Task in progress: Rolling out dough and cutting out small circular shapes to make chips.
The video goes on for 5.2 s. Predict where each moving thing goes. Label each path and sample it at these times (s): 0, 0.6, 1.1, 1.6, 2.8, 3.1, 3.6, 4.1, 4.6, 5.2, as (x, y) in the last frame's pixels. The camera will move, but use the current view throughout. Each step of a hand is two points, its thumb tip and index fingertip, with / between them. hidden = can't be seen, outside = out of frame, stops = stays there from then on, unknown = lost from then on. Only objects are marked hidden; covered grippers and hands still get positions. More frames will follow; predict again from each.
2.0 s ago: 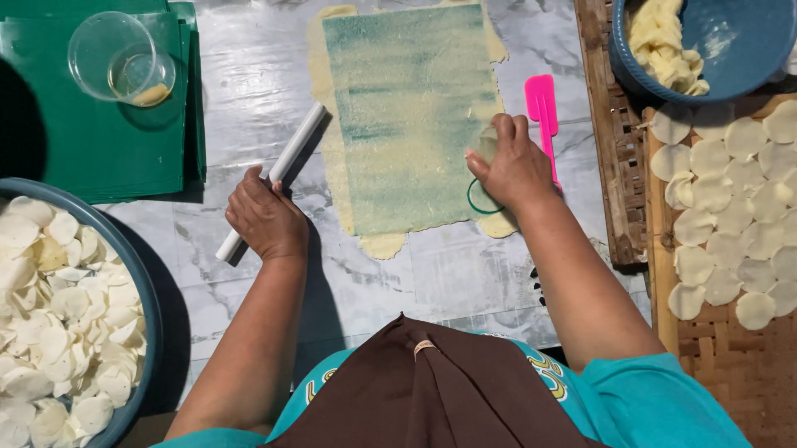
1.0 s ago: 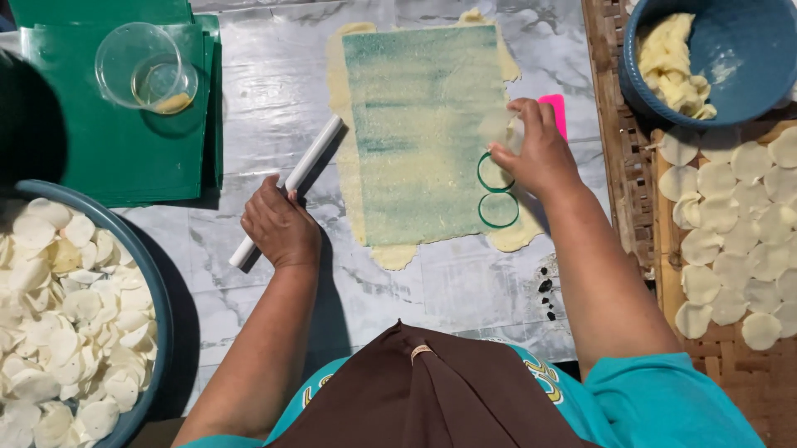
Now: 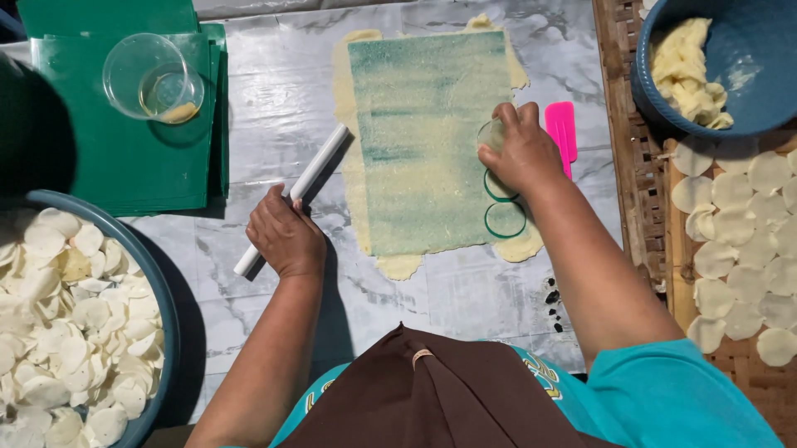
small clear plastic cutter cup: (493, 134) (497, 96) (490, 99) (503, 59) (459, 42) (451, 41) (456, 41) (467, 82) (456, 92) (491, 132)
left hand: (299, 199)/(282, 184) (293, 202)/(278, 184) (294, 203)/(278, 185) (295, 207)/(278, 190) (299, 206)/(282, 187) (299, 205)/(282, 186) (308, 211)/(306, 205) (306, 210)/(310, 210) (307, 210)/(302, 186) (316, 200)/(302, 182)
right hand: (483, 148)/(498, 117) (487, 93)/(507, 69) (478, 94)/(498, 76) (493, 47)/(512, 42) (450, 16)/(468, 8) (438, 30)/(455, 19) (446, 24)/(461, 12) (455, 71)/(466, 55) (439, 86)/(457, 71) (478, 110)/(483, 95)

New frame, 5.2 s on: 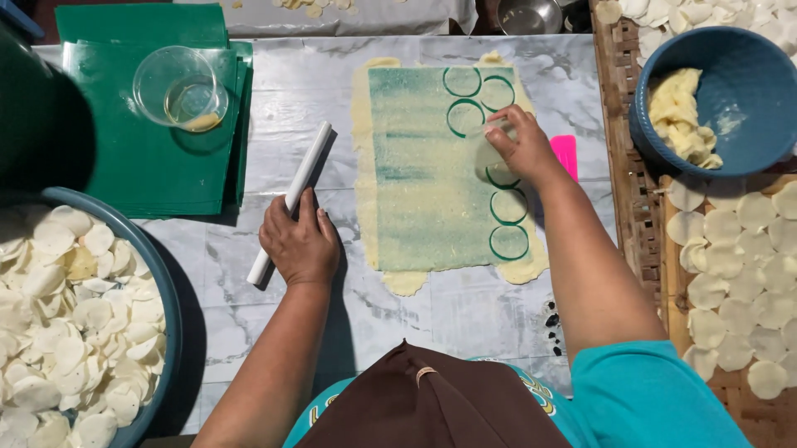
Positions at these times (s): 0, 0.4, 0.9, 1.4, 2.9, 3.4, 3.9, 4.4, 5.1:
small clear plastic cutter cup: (494, 153) (470, 152) (468, 153) (494, 195) (476, 228) (477, 225) (457, 255) (434, 247) (463, 227)
right hand: (482, 132)/(488, 118) (456, 148)/(471, 133) (459, 143)/(474, 132) (486, 185)/(492, 167) (462, 229)/(476, 213) (465, 228)/(477, 212) (441, 265)/(451, 232) (420, 251)/(430, 232) (444, 228)/(459, 201)

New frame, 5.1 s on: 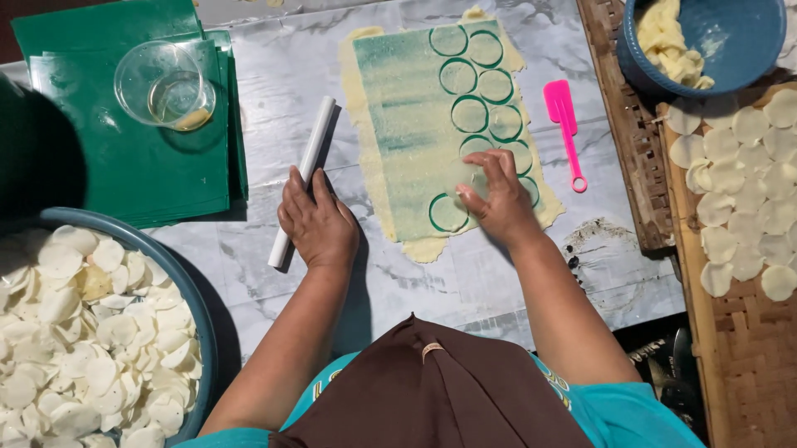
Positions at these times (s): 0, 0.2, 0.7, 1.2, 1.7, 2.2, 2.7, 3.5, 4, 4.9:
small clear plastic cutter cup: (473, 184) (462, 179) (445, 167) (440, 169) (457, 136) (435, 132) (431, 132) (430, 97) (423, 98) (419, 58)
right hand: (456, 188)/(466, 160) (447, 184)/(458, 156) (428, 173)/(437, 155) (427, 175)/(433, 158) (445, 143)/(449, 112) (422, 140)/(428, 120) (421, 139)/(427, 120) (415, 108)/(420, 83) (409, 102)/(416, 87) (406, 61)/(412, 41)

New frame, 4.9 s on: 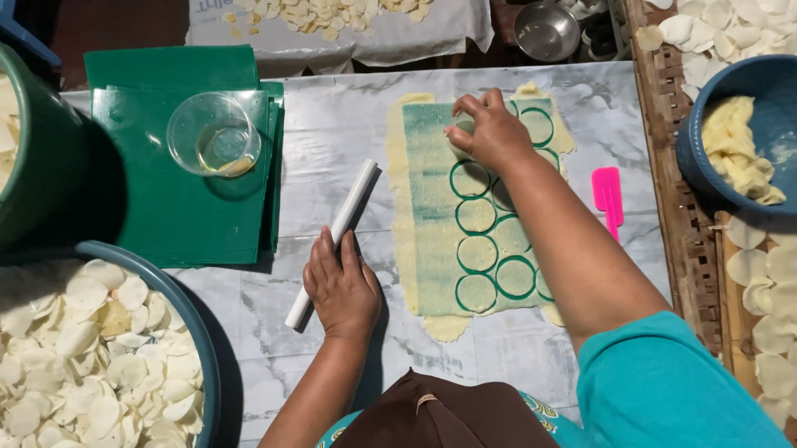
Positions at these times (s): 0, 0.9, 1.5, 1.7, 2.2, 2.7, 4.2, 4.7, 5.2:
small clear plastic cutter cup: (462, 132) (435, 104) (423, 105) (432, 112) (435, 152) (426, 148) (445, 214) (430, 233) (429, 235)
right hand: (449, 134)/(457, 114) (423, 100)/(430, 83) (411, 104)/(422, 89) (421, 106)/(428, 91) (420, 149)/(426, 131) (413, 153)/(421, 135) (437, 213)/(440, 189) (414, 241)/(424, 221) (412, 240)/(423, 221)

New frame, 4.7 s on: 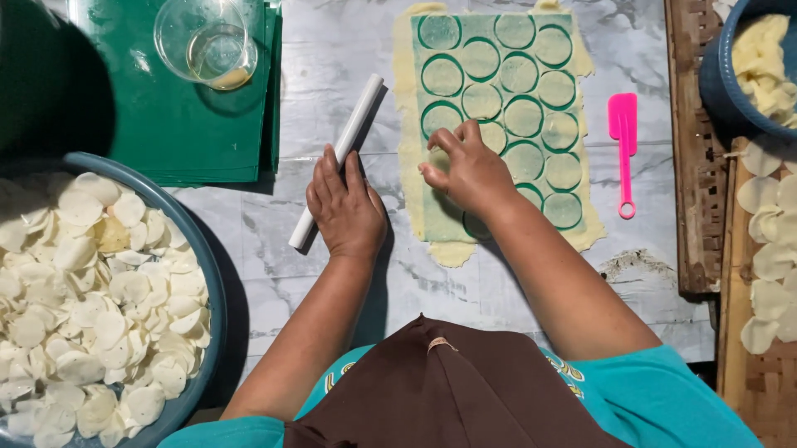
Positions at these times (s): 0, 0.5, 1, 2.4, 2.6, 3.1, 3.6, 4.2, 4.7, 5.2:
small clear plastic cutter cup: (438, 162) (438, 165) (453, 228) (616, 294) (640, 273) (670, 259) (711, 260) stops
pale yellow dough scrap strip: hidden hidden hidden (579, 234) (579, 234) (579, 234) (564, 233) (591, 229) (618, 179) (600, 151)
right hand: (421, 169)/(433, 149) (420, 168)/(431, 150) (436, 229)/(443, 197) (592, 284)/(624, 263) (615, 256)/(647, 241) (619, 257)/(684, 226) (560, 241)/(588, 233) (606, 234)/(601, 231) (629, 192)/(628, 175) (612, 170)/(611, 147)

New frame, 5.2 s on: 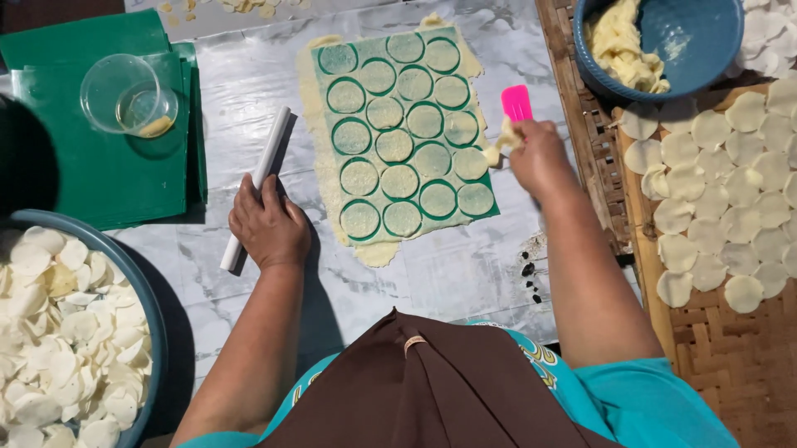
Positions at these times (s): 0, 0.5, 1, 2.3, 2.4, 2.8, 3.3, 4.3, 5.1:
pale yellow dough scrap strip: (503, 141) (485, 128) (475, 91) (463, 11) (458, 20) (439, 25) (432, 23) (503, 112) hidden
pale yellow dough scrap strip: (308, 80) (308, 80) (308, 80) (308, 80) (308, 80) (308, 80) (308, 80) (308, 80) (300, 50)
left hand: (286, 199)/(273, 177) (286, 199)/(271, 175) (284, 199)/(270, 175) (281, 201)/(262, 174) (282, 201)/(263, 174) (282, 201)/(262, 174) (283, 200)/(262, 172) stops
right hand: (516, 155)/(511, 136) (484, 142)/(492, 125) (479, 104)/(481, 86) (483, 17)/(479, 3) (475, 28)/(474, 13) (440, 26)/(465, 3) (429, 44)/(453, 18) (474, 66)/(483, 49) (297, 31)/(292, 20)

